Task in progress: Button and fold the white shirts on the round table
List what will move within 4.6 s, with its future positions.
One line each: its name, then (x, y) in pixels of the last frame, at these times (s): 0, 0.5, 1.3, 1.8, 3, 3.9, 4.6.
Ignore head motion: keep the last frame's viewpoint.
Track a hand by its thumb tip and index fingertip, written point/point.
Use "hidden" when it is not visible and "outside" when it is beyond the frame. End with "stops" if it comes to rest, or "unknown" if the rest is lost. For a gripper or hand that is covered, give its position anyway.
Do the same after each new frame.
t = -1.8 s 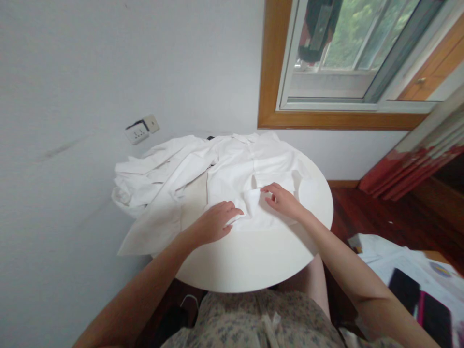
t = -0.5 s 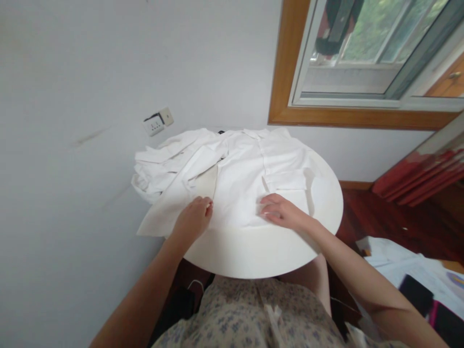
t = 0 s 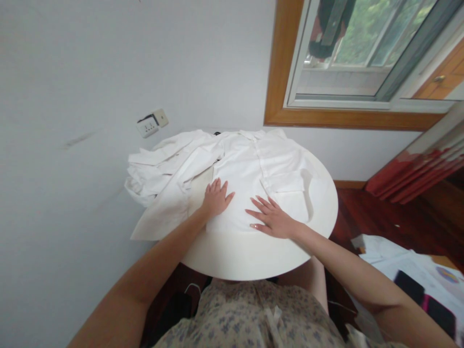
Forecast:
white button-up shirt: (257, 180) (260, 179) (260, 179) (262, 180) (263, 179) (265, 182) (263, 199)
left hand: (233, 195)/(227, 183) (246, 183)/(245, 174) (245, 184)/(245, 176) (268, 209)/(279, 210) (265, 226)/(276, 213) unknown
right hand: (255, 227)/(247, 211) (252, 227)/(245, 214) (286, 188)/(290, 189) (306, 210)/(298, 204) (297, 206)/(292, 196) (277, 218)/(278, 200) (274, 255)/(274, 229)

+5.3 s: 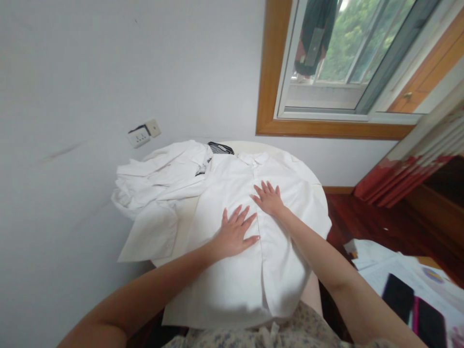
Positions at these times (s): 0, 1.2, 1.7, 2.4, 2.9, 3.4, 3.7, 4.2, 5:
left hand: (258, 240)/(257, 217) (228, 182)/(225, 174) unknown
right hand: (252, 196)/(256, 186) (260, 178)/(263, 172) (285, 175)/(291, 169) (287, 177)/(289, 170) (269, 191)/(270, 181) (254, 187)/(257, 179) (256, 184)/(258, 176) unknown

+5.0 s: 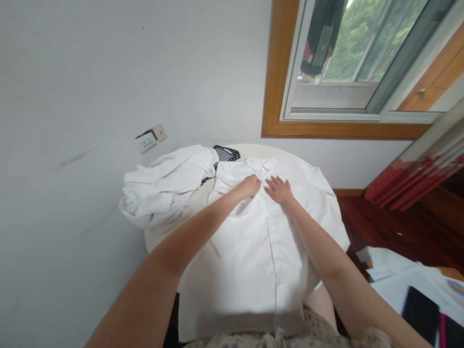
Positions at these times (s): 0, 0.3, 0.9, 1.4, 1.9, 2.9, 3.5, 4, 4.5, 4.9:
left hand: (260, 182)/(260, 188) (257, 184)/(262, 181) (231, 189)/(234, 184) (231, 190)/(234, 185) (231, 190)/(234, 185) (225, 202)/(226, 195) (209, 199)/(213, 199) (222, 170)/(224, 172) (223, 159)/(225, 163) (225, 174)/(226, 171)
right hand: (266, 188)/(266, 180) (269, 186)/(266, 182) (269, 203)/(256, 201) (289, 200)/(280, 199) (285, 211)/(273, 208) (318, 201)/(314, 200) (314, 213)/(310, 210) (313, 219)/(307, 212) stops

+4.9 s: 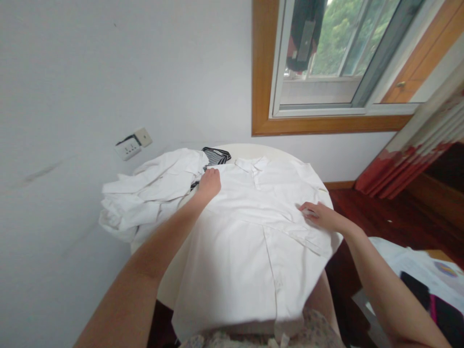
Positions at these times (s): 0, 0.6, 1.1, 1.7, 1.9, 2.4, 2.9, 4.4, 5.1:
left hand: (215, 177)/(217, 174) (219, 189)/(217, 180) (220, 189)/(216, 180) (220, 184)/(217, 176) (220, 181)/(216, 173) (220, 181)/(216, 173) (220, 181)/(216, 174) (256, 203)/(256, 192) (255, 203)/(256, 191)
right hand: (308, 216)/(301, 212) (309, 214)/(301, 208) (252, 196)/(248, 189) unknown

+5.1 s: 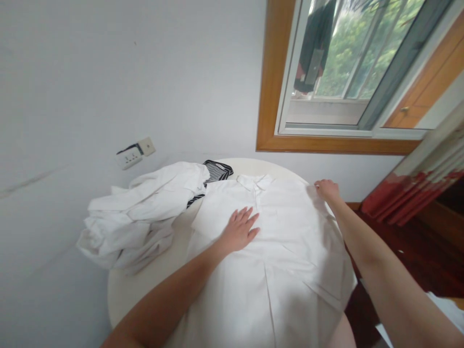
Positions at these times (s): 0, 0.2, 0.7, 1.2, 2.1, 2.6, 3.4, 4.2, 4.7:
white button-up shirt: (262, 253) (263, 254) (263, 254) (263, 254) (265, 254) (264, 255) (263, 263) (261, 259) (262, 269)
left hand: (257, 230)/(259, 215) (257, 230)/(259, 215) (258, 229)/(259, 215) (258, 229)/(259, 215) (257, 230)/(258, 215) (257, 230)/(258, 215) (223, 227)/(226, 216) (222, 232)/(225, 221) (213, 230)/(223, 241)
right hand: (318, 186)/(315, 184) (318, 190)/(315, 187) (319, 184)/(317, 182) (281, 183)/(281, 183) (311, 193)/(313, 196) (321, 188)/(319, 186) (274, 227)/(269, 222) (282, 216)/(284, 214) (235, 263)/(236, 262)

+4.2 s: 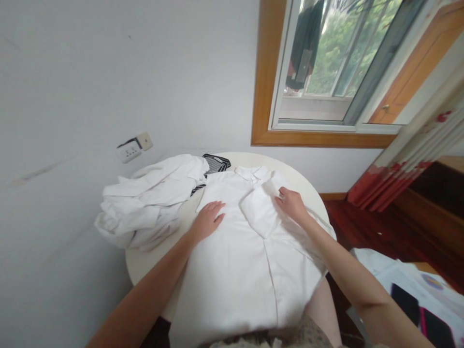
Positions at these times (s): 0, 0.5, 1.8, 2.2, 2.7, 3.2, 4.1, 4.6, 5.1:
left hand: (224, 214)/(226, 206) (218, 208)/(226, 220) (219, 220)/(213, 223) (221, 218)/(217, 221) (218, 218)/(212, 222) (216, 227)/(209, 226) (237, 238)/(245, 222) (230, 243)/(238, 226) (261, 217)/(262, 203)
right hand: (277, 198)/(278, 197) (239, 232)/(240, 233) (286, 169)/(289, 171) (294, 170)/(295, 172) (289, 175)/(289, 172) unknown

